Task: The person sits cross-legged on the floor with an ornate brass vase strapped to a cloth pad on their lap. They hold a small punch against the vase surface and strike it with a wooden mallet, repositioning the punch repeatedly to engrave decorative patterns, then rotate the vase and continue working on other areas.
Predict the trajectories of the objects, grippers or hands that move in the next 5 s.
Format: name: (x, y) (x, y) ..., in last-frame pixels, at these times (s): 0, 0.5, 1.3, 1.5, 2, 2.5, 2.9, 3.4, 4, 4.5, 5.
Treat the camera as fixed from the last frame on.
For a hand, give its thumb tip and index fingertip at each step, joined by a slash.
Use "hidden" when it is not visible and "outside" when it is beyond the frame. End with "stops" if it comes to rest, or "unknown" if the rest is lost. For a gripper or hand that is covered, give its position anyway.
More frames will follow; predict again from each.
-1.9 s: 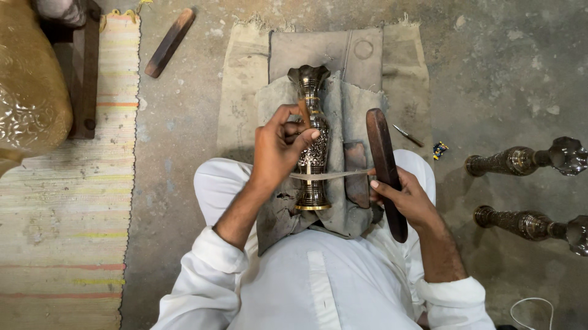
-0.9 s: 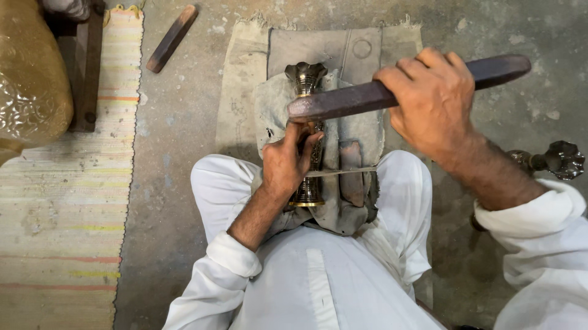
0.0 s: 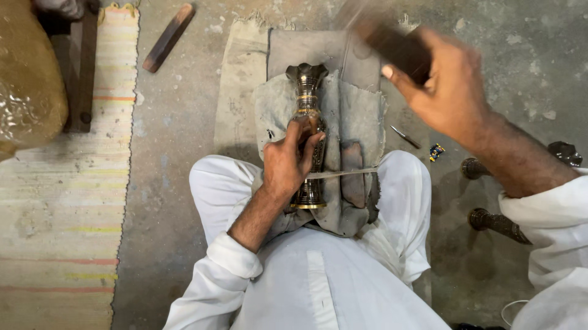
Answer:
dark wooden mallet stick: (406, 53) (427, 37) (417, 45) (414, 53) (411, 54) (415, 86) (411, 83) (415, 103) (327, 306) (360, 204) (404, 179)
small wooden-handled punch: (312, 125) (314, 123) (317, 125) (318, 124) (321, 126) (322, 127) (324, 131) (325, 130) (300, 140) (273, 126) (309, 110)
left hand: (320, 137)/(306, 121) (320, 134)/(307, 119) (323, 136)/(311, 118) (324, 134)/(313, 116) (325, 137)/(316, 115) (325, 137)/(317, 115) (325, 141)/(317, 120) (330, 140)/(322, 118) (306, 149)/(295, 127) (283, 134)/(277, 119) (311, 127)/(306, 105)
right hand: (393, 80)/(401, 62) (398, 73)/(411, 58) (397, 81)/(407, 67) (400, 84)/(409, 68) (401, 93)/(405, 77) (403, 92)/(403, 81) (408, 106)/(410, 91) (408, 118)/(415, 106) (336, 312)/(295, 268) (349, 238)/(348, 222) (390, 194)/(386, 183)

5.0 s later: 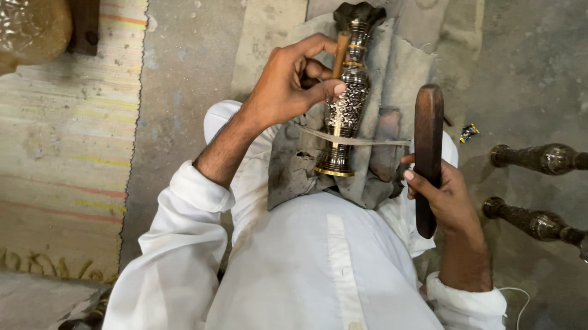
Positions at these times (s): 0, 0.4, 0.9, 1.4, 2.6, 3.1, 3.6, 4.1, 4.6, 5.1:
dark wooden mallet stick: (427, 161) (403, 157) (414, 161) (419, 154) (473, 111) (487, 101) (499, 103) (503, 104) (500, 104) (468, 103)
small wooden-handled punch: (338, 64) (327, 60) (314, 55) (302, 50) (386, 84) (388, 83) (390, 84) (391, 86) (387, 82) (378, 76)
left hand: (337, 86)/(336, 58) (256, 161)/(269, 145) (228, 90)/(230, 75) (306, 62)/(309, 49) (383, 98)/(390, 74) (380, 98)/(393, 73) (381, 100)/(398, 74) (382, 101)/(400, 78) (379, 99)/(391, 74) (372, 94)/(385, 65)
right hand: (407, 175)/(406, 162) (385, 169)/(385, 160) (396, 173)/(397, 164) (405, 160)/(399, 150) (467, 117)/(489, 92) (470, 112)/(492, 92) (472, 115)/(493, 101) (472, 122)/(498, 106) (485, 118)/(511, 97) (446, 118)/(470, 107)

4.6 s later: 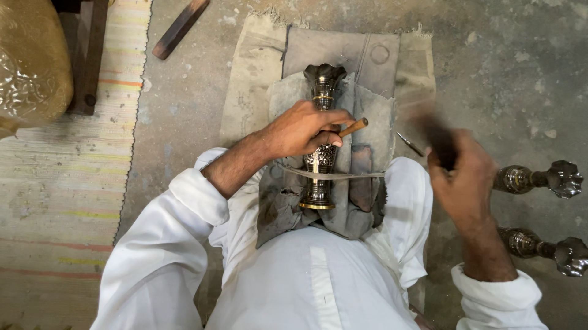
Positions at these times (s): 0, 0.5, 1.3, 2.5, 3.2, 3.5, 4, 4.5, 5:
dark wooden mallet stick: (439, 142) (416, 142) (431, 124) (428, 77) (420, 81) (417, 80) (405, 77) (411, 63) (419, 92)
small wooden-handled punch: (347, 131) (339, 128) (315, 102) (327, 114) (330, 112) (329, 112) (330, 113) stops
left hand: (343, 145)/(350, 125) (337, 142)/(344, 119) (319, 118)/(316, 91) (336, 125)/(326, 101) (335, 123)/(327, 97) (334, 123)/(325, 98) (333, 126)/(327, 99) stops
right hand: (430, 153)/(446, 137) (401, 156)/(419, 145) (411, 150)/(417, 135) (423, 91)/(424, 75) (405, 86)/(414, 71) (408, 83)/(410, 66) (397, 93)/(404, 79) (397, 97)/(406, 80) (405, 95)/(417, 82)

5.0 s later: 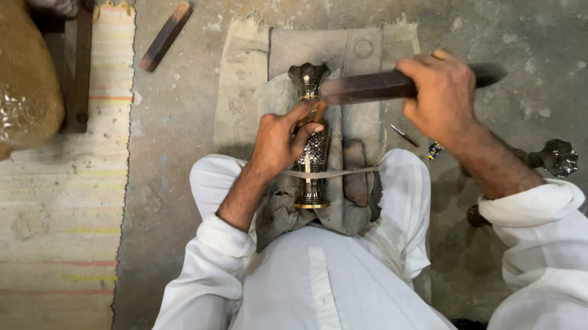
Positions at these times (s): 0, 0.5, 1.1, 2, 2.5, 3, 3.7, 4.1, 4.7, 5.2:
dark wooden mallet stick: (412, 83) (421, 94) (334, 218) (395, 161) (419, 127) (414, 125) (421, 129) (410, 134) (420, 108) (418, 111)
small wooden-handled punch: (318, 116) (310, 113) (299, 151) (335, 120) (337, 120) (333, 121) (338, 122) (324, 106) (327, 115) (326, 115)
left hand: (320, 125)/(316, 99) (312, 124)/(309, 99) (311, 158)/(300, 143) (331, 135)/(340, 109) (334, 136)/(339, 114) (331, 135)/(337, 111) (333, 136)/(342, 113) (326, 122)/(335, 98) (325, 131)/(327, 107) (326, 129)/(328, 106)
right hand: (398, 87)/(410, 73) (411, 100)/(412, 90) (328, 213)/(335, 203) (381, 173)/(380, 159) (413, 139)/(418, 113) (411, 135)/(421, 114) (414, 145)/(422, 122) (404, 153)/(414, 134) (402, 121)/(416, 110) (413, 118)/(410, 94)

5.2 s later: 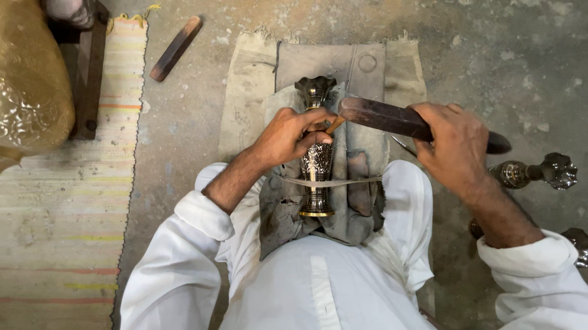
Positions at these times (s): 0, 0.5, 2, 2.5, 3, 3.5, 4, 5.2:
dark wooden mallet stick: (423, 125) (428, 118) (419, 97) (429, 83) (433, 106) (440, 108) (443, 107) (430, 64)
small wooden-handled punch: (333, 126) (335, 126) (326, 122) (326, 122) (326, 123) (324, 125) (323, 125) (316, 124)
left hand: (333, 140)/(335, 118) (333, 138)/(335, 118) (321, 135)/(325, 110) (322, 134)/(323, 109) (321, 133)/(324, 110) (319, 136)/(324, 114) (317, 135)/(322, 111) (313, 138)/(314, 108)
right hand: (417, 132)/(415, 109) (419, 124)/(431, 109) (415, 109)/(425, 95) (417, 109)/(420, 94) (421, 111)/(427, 94) (429, 112)/(430, 97) (431, 108)/(435, 91) (425, 85)/(428, 67)

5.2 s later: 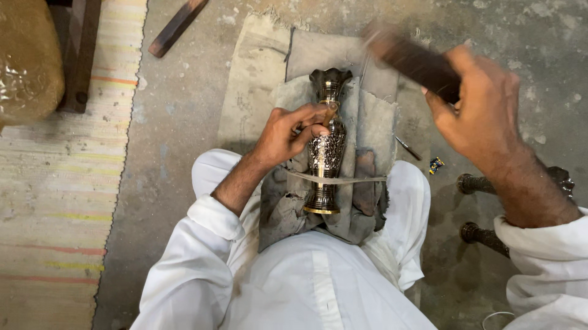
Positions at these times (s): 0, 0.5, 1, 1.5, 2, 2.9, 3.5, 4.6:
dark wooden mallet stick: (437, 75) (444, 86) (384, 112) (385, 121) (393, 104) (388, 107) (369, 165) (367, 163)
small wooden-handled punch: (328, 117) (324, 118) (308, 104) (332, 109) (328, 106) (318, 106) (350, 167) (293, 144)
ornate engraved brass vase: (326, 143) (326, 143) (326, 143) (326, 143) (326, 143) (326, 143) (312, 120) (311, 119)
left hand: (324, 130)/(328, 103) (318, 128)/(324, 107) (315, 116)/(312, 97) (331, 118)/(334, 102) (326, 116)/(328, 100) (317, 117)/(320, 101) (332, 176)/(345, 163) (300, 147)/(299, 141)
right hand: (430, 93)/(435, 78) (430, 88)/(426, 71) (376, 135)/(380, 120) (379, 131)/(390, 123) (387, 116)/(395, 103) (387, 120)/(393, 106) (357, 157)/(358, 157) (356, 154)/(356, 156)

